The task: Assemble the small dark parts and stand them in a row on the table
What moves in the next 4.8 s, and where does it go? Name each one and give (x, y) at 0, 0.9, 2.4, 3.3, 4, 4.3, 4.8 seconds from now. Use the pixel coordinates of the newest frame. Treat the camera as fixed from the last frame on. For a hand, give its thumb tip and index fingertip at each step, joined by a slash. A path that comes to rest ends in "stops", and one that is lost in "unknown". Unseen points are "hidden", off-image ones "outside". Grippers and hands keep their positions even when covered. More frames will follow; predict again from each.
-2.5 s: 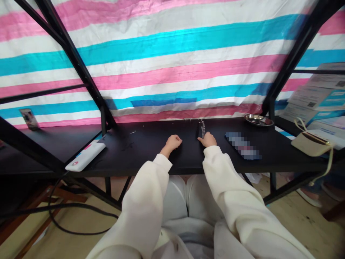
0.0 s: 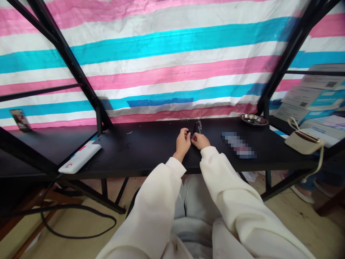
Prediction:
black and gray pen barrel: (192, 136) (194, 135) (187, 132) (167, 129) (142, 131) stops
left hand: (189, 134)/(189, 130) (192, 138)/(193, 128) (188, 133)/(186, 131) (172, 132)/(170, 133) (146, 137)/(142, 136) (147, 138)/(143, 137) (171, 141)/(170, 138)
right hand: (192, 141)/(193, 140) (192, 140)/(194, 141) (189, 136)/(190, 136) (189, 140)/(185, 135) (189, 139)/(186, 136) (197, 132)/(196, 134) (200, 136)/(202, 134)

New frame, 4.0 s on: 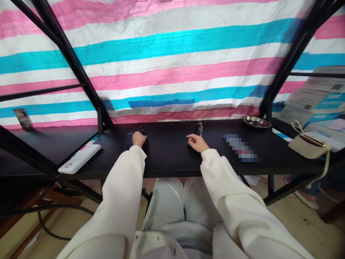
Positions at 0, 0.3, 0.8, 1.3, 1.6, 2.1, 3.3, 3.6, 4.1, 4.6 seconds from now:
black and gray pen barrel: hidden hidden hidden hidden (201, 134) (188, 136) (184, 136) (183, 136) (180, 136) (178, 136)
thin dark pen refill: hidden hidden hidden hidden (193, 133) (177, 135) (177, 135) (177, 135) hidden hidden
left hand: (147, 138)/(143, 137) (148, 139)/(144, 138) (171, 142)/(171, 139) (195, 139)/(197, 130) (191, 137)/(191, 135) (177, 137)/(177, 137) (176, 137)/(176, 135) (176, 136)/(177, 134) (177, 139)/(178, 132) (177, 139)/(178, 130)
right hand: (190, 141)/(187, 138) (199, 134)/(197, 136) (201, 138)/(203, 136) (200, 138)/(202, 136) (200, 137)/(201, 137) (192, 140)/(192, 139) (188, 139)/(187, 136) (188, 139)/(186, 136) (184, 138)/(185, 138) (183, 138)/(183, 137)

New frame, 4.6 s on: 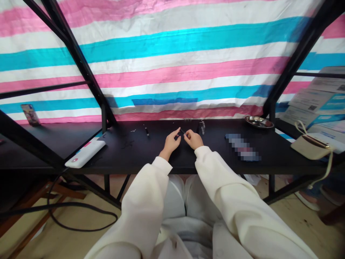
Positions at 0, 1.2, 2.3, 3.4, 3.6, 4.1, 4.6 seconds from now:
black and gray pen barrel: (181, 134) (159, 129) (150, 130) stops
thin dark pen refill: hidden hidden hidden (192, 131) (182, 134) (179, 133) (179, 134)
left hand: (180, 137)/(181, 128) (163, 132)/(161, 133) (162, 134)/(159, 137) (190, 133)/(190, 131) (181, 135)/(181, 133) (177, 135)/(177, 133) (178, 135)/(177, 134)
right hand: (185, 136)/(186, 135) (184, 138)/(182, 137) (201, 128)/(201, 126) (202, 135)/(203, 133) stops

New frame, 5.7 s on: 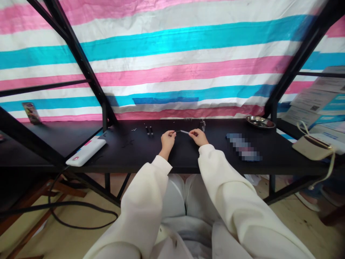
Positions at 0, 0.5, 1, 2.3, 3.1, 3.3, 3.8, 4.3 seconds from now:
black and gray pen barrel: (186, 132) (185, 133) (183, 134) (159, 128) (155, 128) stops
left hand: (175, 133)/(175, 132) (174, 132)/(174, 131) (180, 136)/(181, 132) (162, 131)/(161, 131) (161, 133)/(158, 135) (178, 135)/(175, 136) (197, 135)/(202, 127) (196, 133)/(201, 127)
right hand: (189, 134)/(189, 134) (189, 134)/(189, 134) (188, 134)/(188, 134) (184, 136)/(183, 136) (189, 134)/(188, 136) (200, 133)/(198, 135) (200, 136)/(202, 133) (200, 136)/(202, 133)

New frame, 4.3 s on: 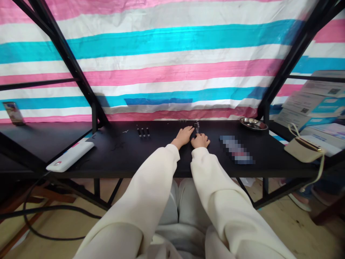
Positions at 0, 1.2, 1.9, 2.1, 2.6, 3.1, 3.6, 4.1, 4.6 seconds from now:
black and gray pen barrel: hidden (195, 131) (190, 132) (189, 131) (182, 131) (180, 133) (179, 133) stops
thin dark pen refill: (193, 129) (171, 134) (171, 132) (171, 132) (172, 133) (172, 133) (172, 132) hidden hidden
left hand: (190, 135)/(195, 129) (171, 136)/(171, 135) (169, 135)/(169, 134) (169, 135)/(168, 134) (170, 136)/(169, 134) (170, 136)/(170, 134) (171, 133)/(170, 132) (174, 136)/(175, 132) (176, 137)/(175, 129)
right hand: (194, 139)/(196, 135) (192, 136)/(195, 133) (189, 139)/(190, 135) (189, 138)/(188, 135) (187, 130)/(187, 132) (185, 131)/(186, 133) (184, 132)/(185, 133) (182, 132)/(184, 134) (179, 136)/(182, 135)

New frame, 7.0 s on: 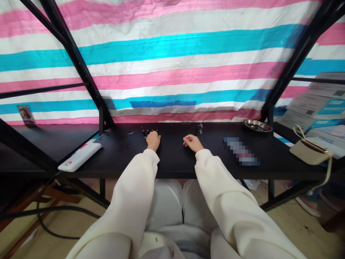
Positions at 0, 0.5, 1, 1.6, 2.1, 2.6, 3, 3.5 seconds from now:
black and gray pen barrel: hidden hidden hidden (198, 132) (195, 131) (185, 130) (179, 134) (183, 133)
left hand: (160, 136)/(156, 136) (176, 140)/(172, 146) (175, 140)/(172, 147) (175, 140)/(172, 147) (175, 140)/(172, 147) (175, 137)/(174, 133) (177, 140)/(176, 138) (176, 138)/(174, 138)
right hand: (184, 139)/(185, 141) (199, 137)/(198, 138) (199, 134)/(202, 133) (195, 134)/(194, 133) (195, 134)/(193, 134) (183, 133)/(183, 133) (176, 138)/(177, 139) (179, 136)/(181, 137)

